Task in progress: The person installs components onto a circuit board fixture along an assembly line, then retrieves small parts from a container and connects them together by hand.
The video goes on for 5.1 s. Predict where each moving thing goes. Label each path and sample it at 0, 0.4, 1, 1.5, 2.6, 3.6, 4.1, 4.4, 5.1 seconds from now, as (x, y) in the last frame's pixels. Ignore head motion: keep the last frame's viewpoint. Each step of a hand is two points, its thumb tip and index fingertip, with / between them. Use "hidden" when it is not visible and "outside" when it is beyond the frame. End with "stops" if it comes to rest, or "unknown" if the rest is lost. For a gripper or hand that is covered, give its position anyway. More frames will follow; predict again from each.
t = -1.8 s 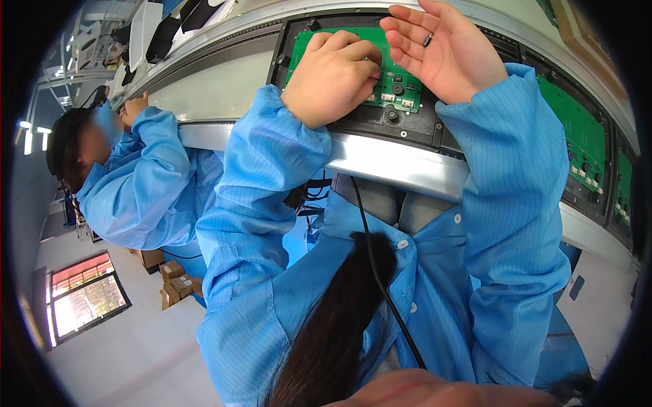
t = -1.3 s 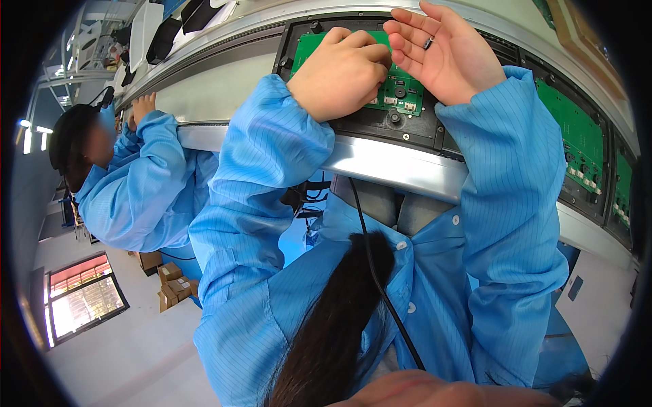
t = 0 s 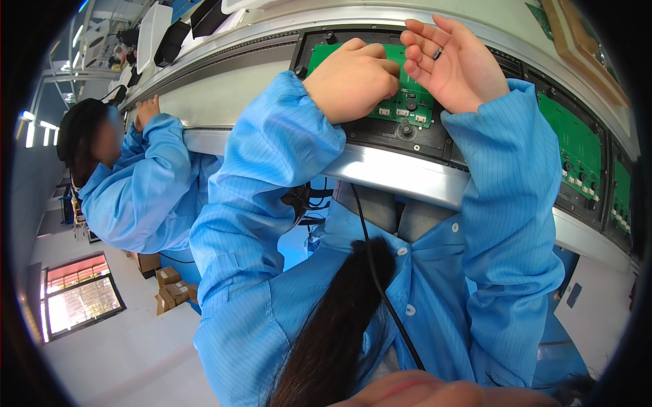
small black capacitor: (437, 54) (434, 53) (368, 65) hidden hidden hidden hidden hidden hidden
left hand: (377, 90)/(380, 87) (393, 49)/(402, 34) (361, 71)/(365, 65) (356, 92)/(361, 88) (360, 91)/(367, 86) (362, 100)/(369, 91) (357, 88)/(367, 70) (308, 22)/(311, 9) (272, 9)/(262, 1)
right hand: (437, 18)/(404, 21) (442, 15)/(404, 22) (442, 14)/(405, 23) (447, 15)/(414, 22) (440, 14)/(405, 20) (450, 74)/(445, 71) (453, 98)/(451, 97) (454, 98)/(455, 98) (426, 68)/(408, 39)

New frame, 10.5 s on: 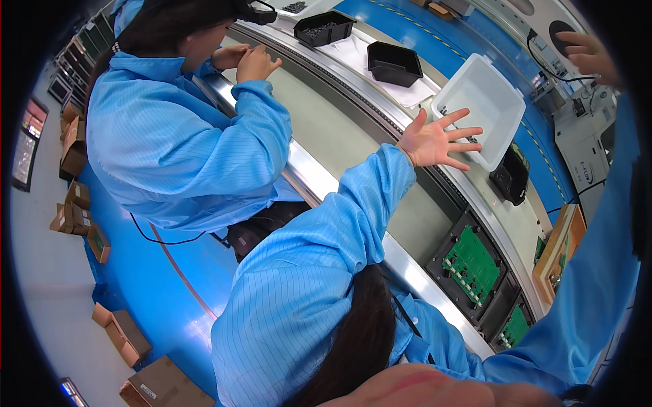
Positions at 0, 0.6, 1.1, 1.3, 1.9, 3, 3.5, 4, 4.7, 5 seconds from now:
handful of small black components: hidden hidden hidden hidden hidden hidden hidden hidden (508, 168) (528, 166)
left hand: (422, 108)/(467, 111) (432, 106)/(463, 111) (446, 123)/(480, 140) (445, 128)/(483, 150) (457, 146)/(488, 174) (458, 180)/(457, 181) stops
right hand: (570, 56)/(563, 40) (498, 115)/(486, 94) (433, 198)/(426, 191) (431, 186)/(415, 177) (454, 206)/(430, 193) (497, 172)/(497, 166) (505, 171)/(504, 167) (499, 174)/(497, 169) (508, 152)/(506, 150) (533, 160)/(530, 158)

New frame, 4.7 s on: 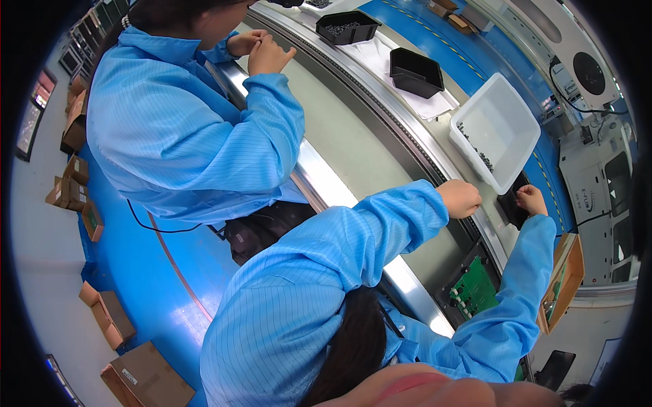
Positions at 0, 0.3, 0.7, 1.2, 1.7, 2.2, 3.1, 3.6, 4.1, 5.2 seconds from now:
black fixture with green circuit board: (474, 290) (474, 290) (474, 290) (471, 290) (455, 262) (453, 261) (464, 269) stops
handful of small black components: (520, 196) (540, 197) (546, 231) (523, 283) (532, 304) (516, 306) (481, 307) (485, 307) (486, 308) hidden
left hand: (471, 204)/(468, 205) (470, 206)/(467, 207) (465, 213)/(465, 211) (457, 262)/(460, 258) (449, 216)/(439, 213) (472, 212)/(463, 204) (478, 279)/(483, 276) (453, 243)/(458, 239) (437, 242)/(441, 240) (433, 243)/(438, 243)
right hand: (522, 180)/(520, 177) (546, 191)/(543, 189) (547, 230)/(544, 225) (525, 280)/(524, 278) (533, 299)/(532, 299) (510, 296)/(508, 295) (486, 291)/(482, 290) (490, 291)/(486, 292) (491, 293)/(487, 293) unknown

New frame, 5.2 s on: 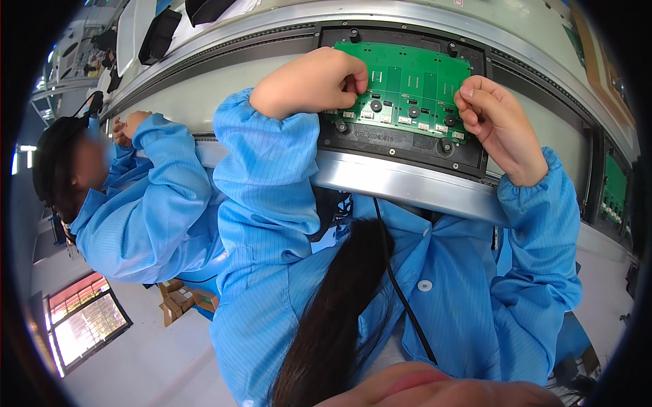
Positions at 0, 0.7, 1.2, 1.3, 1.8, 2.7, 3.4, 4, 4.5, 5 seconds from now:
handful of small black components: hidden hidden (475, 112) (474, 112) (471, 112) hidden (460, 104) (459, 102) (455, 101) (453, 99)

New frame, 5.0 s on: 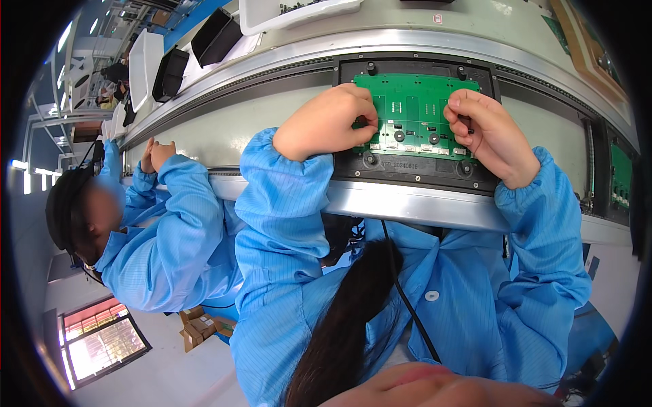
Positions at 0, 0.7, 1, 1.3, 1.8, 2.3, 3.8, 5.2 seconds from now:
handful of small black components: (464, 121) (461, 120) (466, 115) (470, 111) (477, 100) (489, 87) (465, 104) (478, 99)
left hand: (365, 129)/(368, 126) (388, 122)/(389, 118) (388, 122)/(392, 117) (392, 131)/(405, 129) (390, 129)/(403, 125) (334, 88)/(334, 75) (452, 115)/(461, 107) (456, 116)/(460, 113)

